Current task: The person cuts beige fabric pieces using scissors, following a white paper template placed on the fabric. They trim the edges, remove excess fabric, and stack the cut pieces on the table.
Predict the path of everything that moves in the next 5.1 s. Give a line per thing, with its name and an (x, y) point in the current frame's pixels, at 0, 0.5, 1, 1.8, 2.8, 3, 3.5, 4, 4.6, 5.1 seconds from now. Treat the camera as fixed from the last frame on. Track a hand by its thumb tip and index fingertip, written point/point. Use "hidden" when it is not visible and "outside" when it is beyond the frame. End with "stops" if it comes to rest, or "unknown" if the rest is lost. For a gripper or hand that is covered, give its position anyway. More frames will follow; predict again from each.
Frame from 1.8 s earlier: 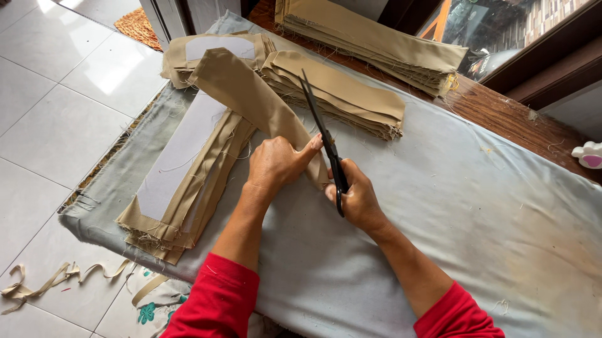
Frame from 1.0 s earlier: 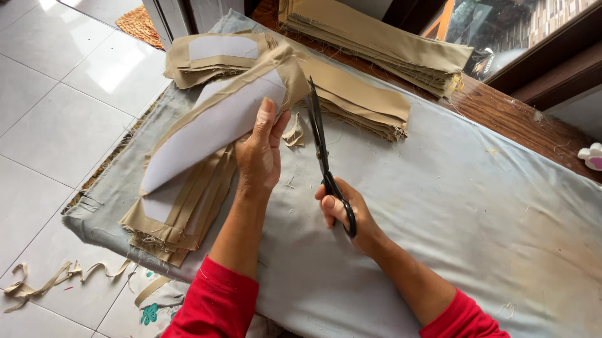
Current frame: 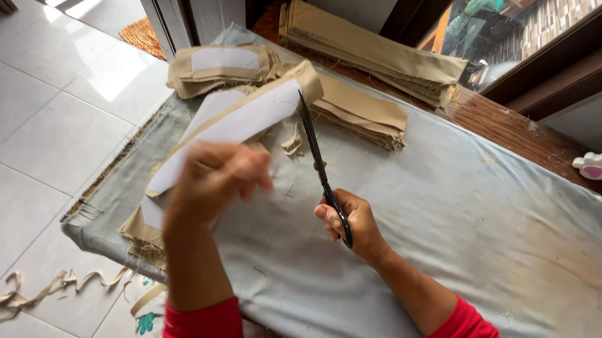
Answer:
black tailor scissors: (320, 167) (334, 160) (329, 160) (325, 163) (321, 168) (320, 168) (320, 170) (315, 175) stops
beige fabric piece with white template: (240, 120) (263, 142) (280, 144) (285, 144) (253, 159) (251, 161) (251, 163) (245, 161) (250, 167) (251, 169)
left hand: (266, 139)/(270, 173) (306, 99)/(294, 102) (304, 109)/(297, 113) (308, 112)/(300, 117) (284, 142)/(282, 126) (276, 137)/(278, 120) (282, 147)/(282, 129) (277, 141)/(275, 114) (275, 122)/(272, 109) (279, 127)/(279, 113)
right hand: (316, 209)/(320, 215) (332, 201)/(330, 204) (334, 204)/(324, 202) (325, 205)/(323, 209) (328, 220)/(324, 215) (328, 221)/(324, 216) (329, 218)/(324, 218) (320, 220)/(327, 228) (322, 219)/(322, 223) (320, 220)/(325, 230)

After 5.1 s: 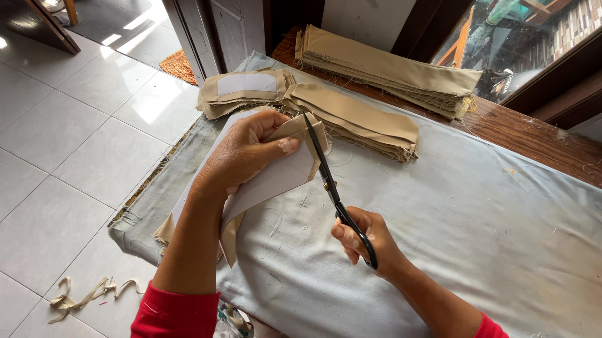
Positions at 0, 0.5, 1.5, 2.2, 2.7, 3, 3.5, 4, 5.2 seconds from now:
black tailor scissors: (330, 186) (328, 188) (384, 165) (318, 186) (313, 188) (312, 187) (313, 186) (312, 188) (345, 174)
beige fabric piece with white template: (268, 180) (265, 184) (292, 200) (232, 118) (233, 119) (235, 120) (236, 120) (237, 120) (313, 190)
left hand: (293, 143)/(293, 131) (296, 151)/(295, 145) (354, 238)/(348, 224) (252, 117)/(274, 103) (259, 122)/(276, 120) (264, 124)/(279, 126) (266, 124)/(279, 130) (265, 124)/(281, 126) (269, 138)/(272, 130)
right hand: (333, 228)/(338, 239) (332, 232)/(343, 244) (363, 200)/(371, 216) (334, 227)/(340, 236) (332, 229)/(345, 238) (331, 228)/(345, 237) (332, 226)/(343, 236) (333, 226)/(344, 239) (322, 175)/(320, 177)

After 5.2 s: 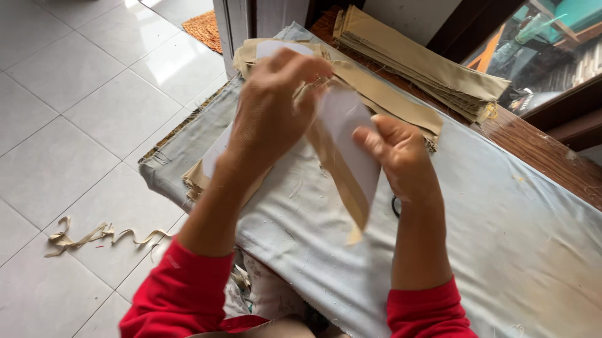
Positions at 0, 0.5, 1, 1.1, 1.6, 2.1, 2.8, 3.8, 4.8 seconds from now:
beige fabric piece with white template: (346, 155) (348, 141) (326, 152) (323, 151) (342, 170) (333, 185) (336, 173) (335, 170) (300, 92)
left hand: (326, 92)/(331, 85) (318, 105)/(325, 103) (307, 93)/(303, 93) (315, 101)/(309, 98) (342, 124)/(337, 116) (328, 120)/(331, 122) (316, 132)/(312, 126) (308, 121)/(314, 103) (336, 138)/(334, 126)
right hand: (359, 142)/(355, 145) (361, 114)/(358, 122) (320, 147)/(319, 138) (330, 135)/(326, 128) (347, 111)/(348, 103) (349, 115)/(335, 111) (328, 131)/(327, 133) (330, 146)/(334, 126) (348, 132)/(354, 127)

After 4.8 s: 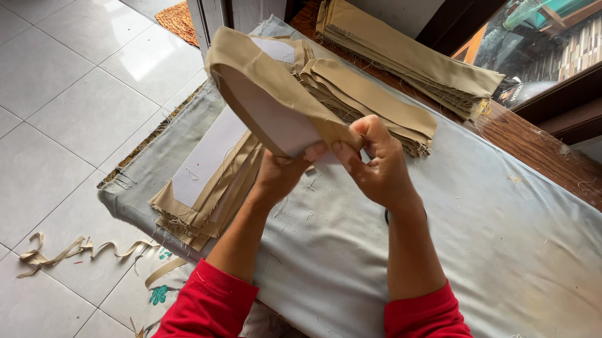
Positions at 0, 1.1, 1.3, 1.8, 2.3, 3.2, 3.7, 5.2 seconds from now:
beige fabric piece with white template: (277, 103) (266, 190) (260, 190) (329, 171) (347, 186) (306, 195) (338, 214) (310, 202)
left hand: (321, 152)/(318, 138) (270, 146)/(274, 143) (267, 139)/(273, 127) (273, 117)/(274, 110) (310, 153)/(306, 132) (280, 132)/(273, 122) (320, 160)/(322, 140) (293, 141)/(310, 116)
right hand: (335, 148)/(341, 143) (327, 137)/(328, 140) (316, 144)/(319, 145) (395, 127)/(347, 128) (349, 145)/(345, 138) (323, 162)/(302, 131) (331, 153)/(328, 145) (312, 142)/(315, 144)

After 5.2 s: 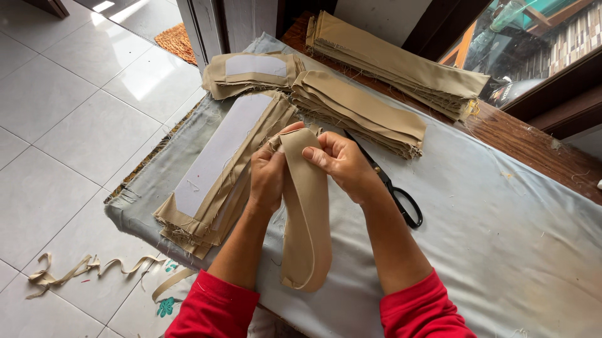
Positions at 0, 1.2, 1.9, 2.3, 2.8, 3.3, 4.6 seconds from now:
beige fabric piece with white template: (306, 207) (271, 153) (282, 153) (290, 140) (294, 160) (302, 150) (364, 70)
left hand: (286, 150)/(301, 125) (188, 121)/(200, 119) (198, 158)/(194, 152) (222, 165)/(217, 157) (207, 173)/(206, 181) (234, 178)/(220, 143) (249, 170)/(234, 142)
right hand: (305, 150)/(308, 152) (332, 170)/(330, 174) (353, 125)/(349, 130) (361, 130)/(355, 119) (370, 140)/(369, 146) (367, 146)/(364, 113) (421, 110)/(421, 108)

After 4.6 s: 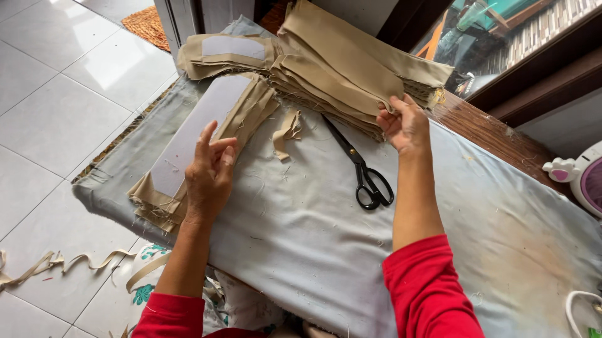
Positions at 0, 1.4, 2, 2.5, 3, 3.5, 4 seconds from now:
beige fabric piece with white template: (340, 58) (337, 90) stops
beige fabric piece with white template: (199, 133) (175, 148) (155, 207) (208, 165) (248, 173) (275, 117) (257, 100)
left hand: (228, 151)/(212, 122) (211, 156)/(187, 145) (64, 236)/(136, 187) (264, 169)/(270, 169) (283, 161)/(276, 158) (319, 140)/(310, 136) (308, 122)/(311, 134)
right hand: (393, 98)/(393, 95) (217, 173)/(216, 179) (274, 145)/(272, 144) (285, 165)/(289, 166) (298, 166)/(299, 170) (349, 161)/(347, 162) (355, 165)/(353, 166)

